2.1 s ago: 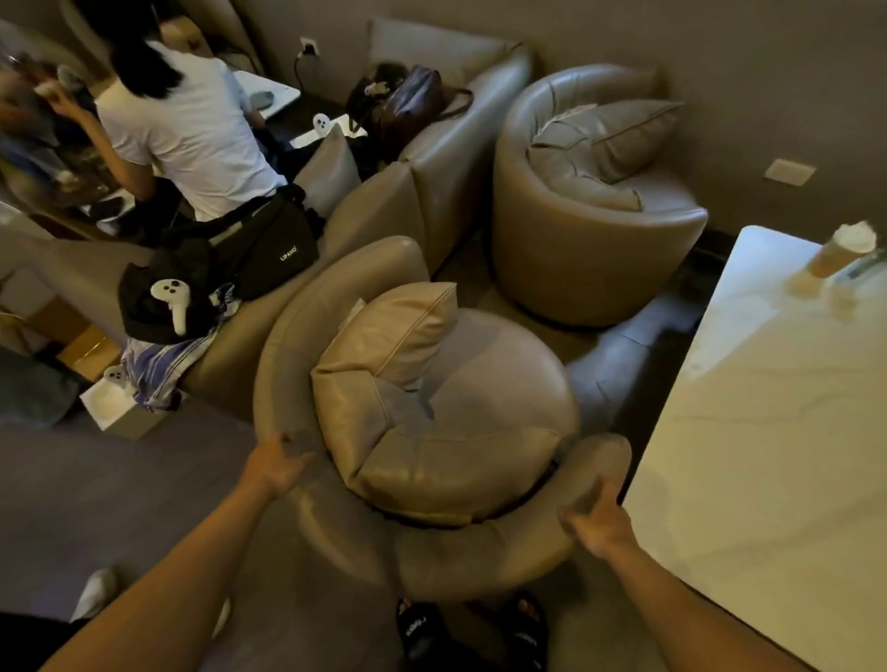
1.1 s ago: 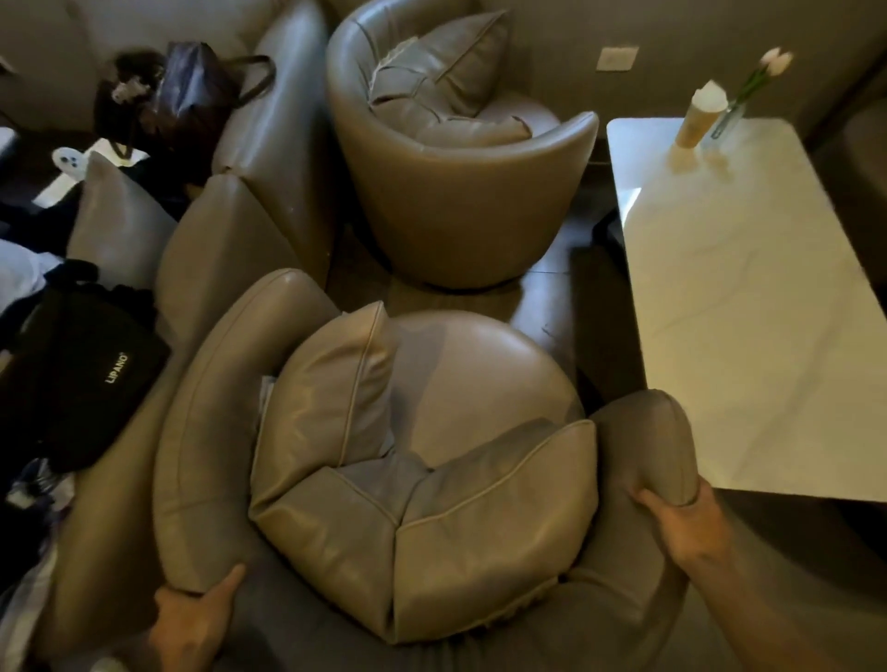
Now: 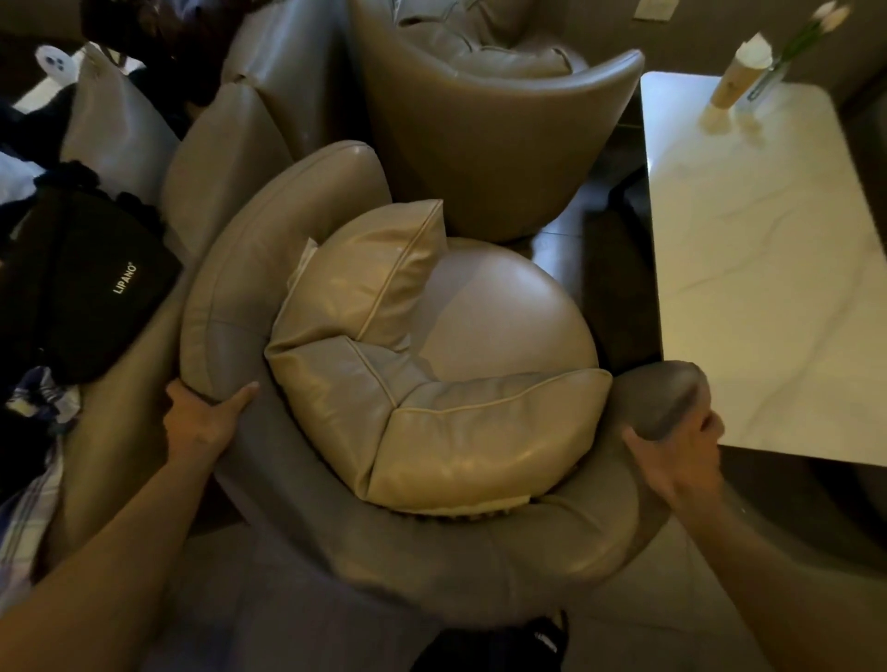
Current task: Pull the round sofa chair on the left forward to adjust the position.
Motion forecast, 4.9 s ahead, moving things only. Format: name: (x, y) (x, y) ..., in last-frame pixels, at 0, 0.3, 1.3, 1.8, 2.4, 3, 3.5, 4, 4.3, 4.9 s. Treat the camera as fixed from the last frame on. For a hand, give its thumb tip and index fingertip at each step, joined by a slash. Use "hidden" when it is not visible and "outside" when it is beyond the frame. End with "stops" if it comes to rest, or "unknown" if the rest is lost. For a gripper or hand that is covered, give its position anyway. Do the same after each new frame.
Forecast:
round taupe leather sofa chair: (430, 388) (434, 393) (447, 395) (433, 375) (422, 377) (400, 380) (406, 377) (402, 377) stops
left hand: (260, 388)/(182, 387) (306, 457)/(218, 432) (283, 397)/(218, 350) (340, 460)/(282, 422) (302, 437)/(262, 391) (273, 405)/(216, 354) (273, 425)/(185, 406) (259, 403)/(180, 373) (254, 391)/(174, 359) (272, 416)/(231, 370)
right hand: (619, 431)/(697, 390) (622, 388)/(655, 363) (627, 430)/(642, 416) (612, 413)/(622, 417) (573, 444)/(596, 467) (548, 475)/(545, 480) (574, 478)/(566, 483) (548, 498)/(540, 508) (532, 498)/(522, 508) (497, 468)/(500, 482)

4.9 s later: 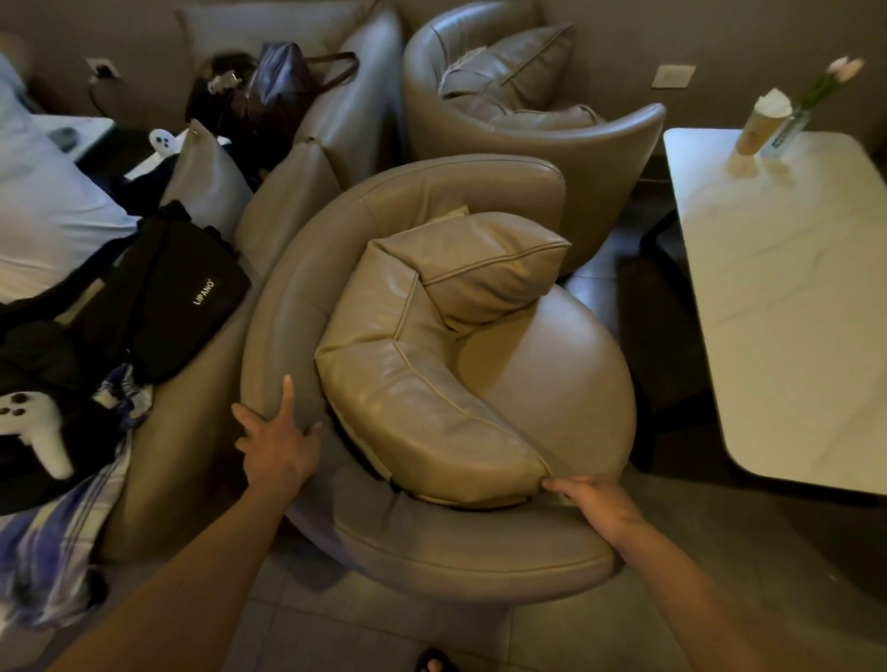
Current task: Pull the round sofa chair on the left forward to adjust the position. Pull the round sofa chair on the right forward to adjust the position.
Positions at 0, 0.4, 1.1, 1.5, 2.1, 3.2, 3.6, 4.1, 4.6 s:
round taupe leather sofa chair: (441, 381) (442, 378) (434, 377) (405, 353) (405, 353) hidden hidden hidden hidden
left hand: (319, 420)/(286, 374) (318, 421)/(286, 372) (330, 422)/(294, 383) (578, 451)/(578, 442) outside outside outside outside outside
right hand: (542, 480)/(546, 496) (554, 474)/(554, 493) (575, 493)/(565, 516) (750, 507)/(730, 497) outside outside outside outside outside

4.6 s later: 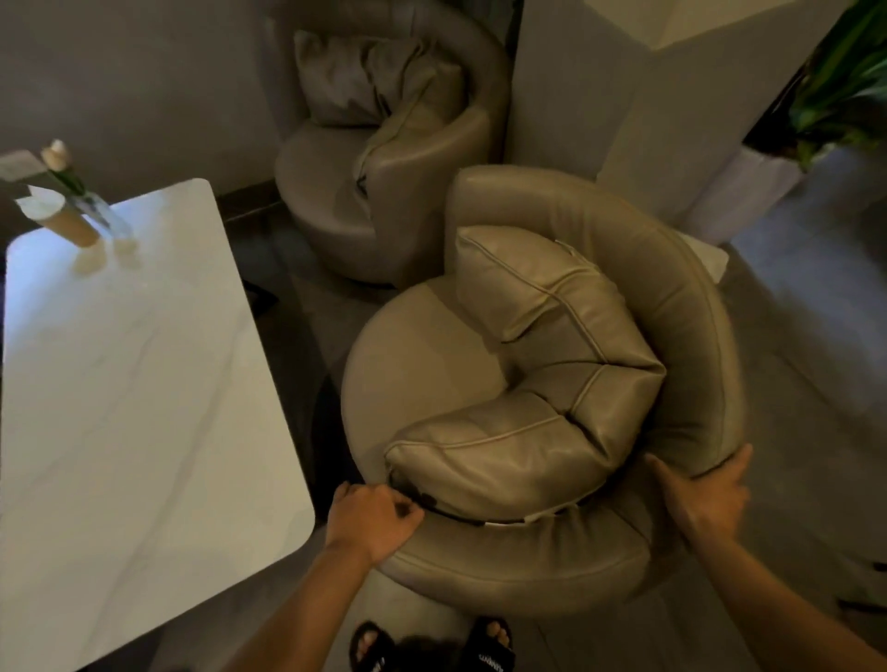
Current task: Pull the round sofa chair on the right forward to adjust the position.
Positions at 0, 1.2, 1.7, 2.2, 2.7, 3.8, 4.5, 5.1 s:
round taupe leather sofa chair: (543, 391) (532, 374) (541, 383) (529, 372) (529, 365) (523, 352) (533, 345) (540, 348)
left hand: (421, 504)/(417, 510) (493, 540)/(492, 549) (491, 544)/(473, 553) (539, 534)/(521, 551) (549, 523)/(518, 495) (576, 482)/(540, 442) (597, 564)/(601, 484) (525, 532)/(506, 515)
right hand: (648, 460)/(749, 452) (678, 411)/(758, 377) (664, 463)/(759, 442) (666, 413)/(746, 370) (665, 416)/(739, 398) (637, 399)/(661, 358) (598, 455)/(620, 473) (628, 435)/(638, 423)

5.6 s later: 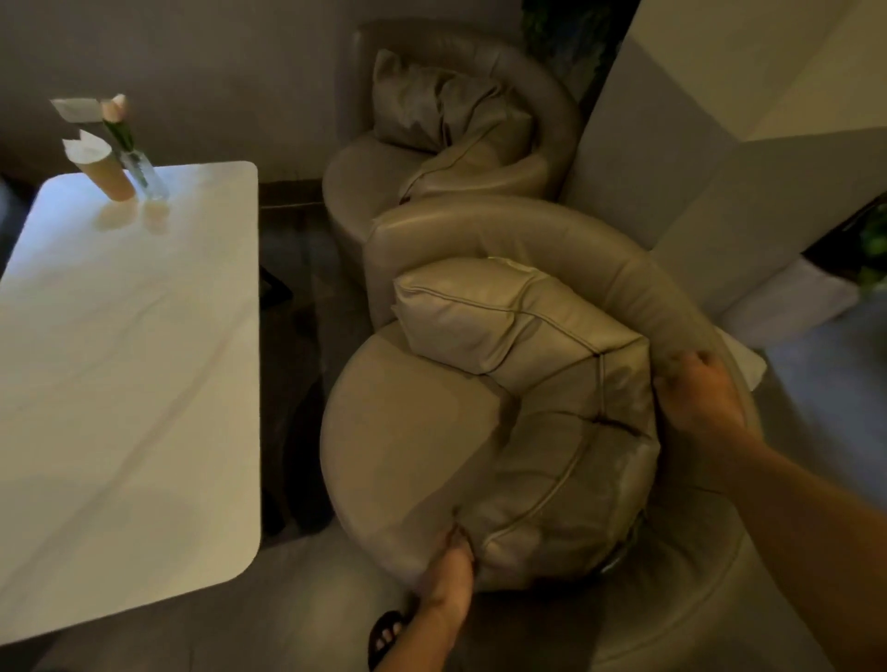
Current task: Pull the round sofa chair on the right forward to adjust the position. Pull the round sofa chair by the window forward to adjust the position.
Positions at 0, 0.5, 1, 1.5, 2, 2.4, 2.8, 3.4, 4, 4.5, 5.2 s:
round taupe leather sofa chair: (541, 436) (524, 431) (516, 414) (540, 416) (533, 418) (527, 403) (527, 403) (527, 403) hidden hidden hidden
left hand: (466, 543)/(474, 545) (609, 455)/(555, 417) (641, 456)/(575, 395) (640, 459)/(589, 400) (649, 457)/(588, 401) (607, 475)/(572, 446) (355, 638)/(362, 623) unknown
right hand: (659, 383)/(677, 369) (661, 335)/(687, 296) (664, 334)/(690, 288) (685, 336)/(715, 293) (681, 336)/(718, 294) (653, 424)/(640, 387) (522, 536)/(512, 540) outside outside outside outside

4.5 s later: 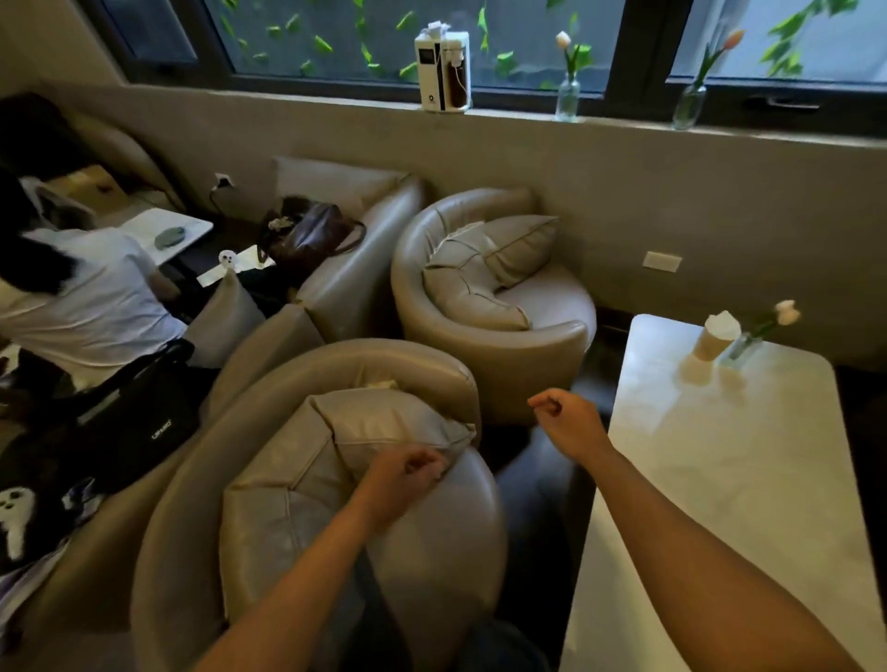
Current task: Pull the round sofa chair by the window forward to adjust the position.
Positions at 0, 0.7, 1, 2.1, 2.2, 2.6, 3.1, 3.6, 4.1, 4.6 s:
round taupe leather sofa chair: (492, 298) (487, 290) (487, 307) (460, 317) (459, 317) (462, 313) (460, 316) (459, 317) (466, 313) (461, 298)
left hand: (441, 468)/(448, 466) (443, 285)/(430, 278) (434, 295)/(414, 291) (397, 291)/(386, 267) (397, 286)/(383, 265) (404, 307)/(376, 289) (401, 309)/(375, 288) (399, 310)/(373, 287) (393, 298)/(368, 277) (420, 304)/(397, 296)
right hand: (541, 413)/(529, 408) (537, 308)/(550, 307) (554, 317)/(563, 325) (504, 333)/(503, 337) (505, 332)/(504, 340) (513, 339)/(506, 337) (513, 343)/(506, 339) (510, 349)/(502, 341) (494, 342)/(484, 340) (498, 264)/(499, 261)

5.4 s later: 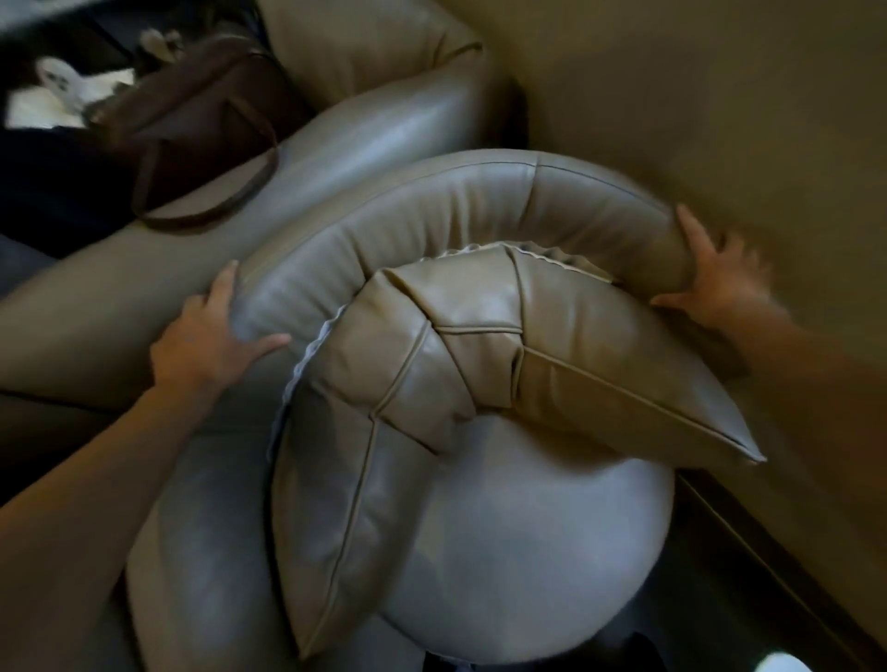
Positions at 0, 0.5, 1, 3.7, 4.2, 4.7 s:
round taupe leather sofa chair: (443, 423) (458, 405) (456, 416) (423, 460) stops
left hand: (293, 338)/(227, 268) (316, 306)/(265, 236) (313, 321)/(256, 240) unknown
right hand: (644, 302)/(679, 203) (688, 293)/(726, 212) (672, 302)/(710, 228) outside outside outside

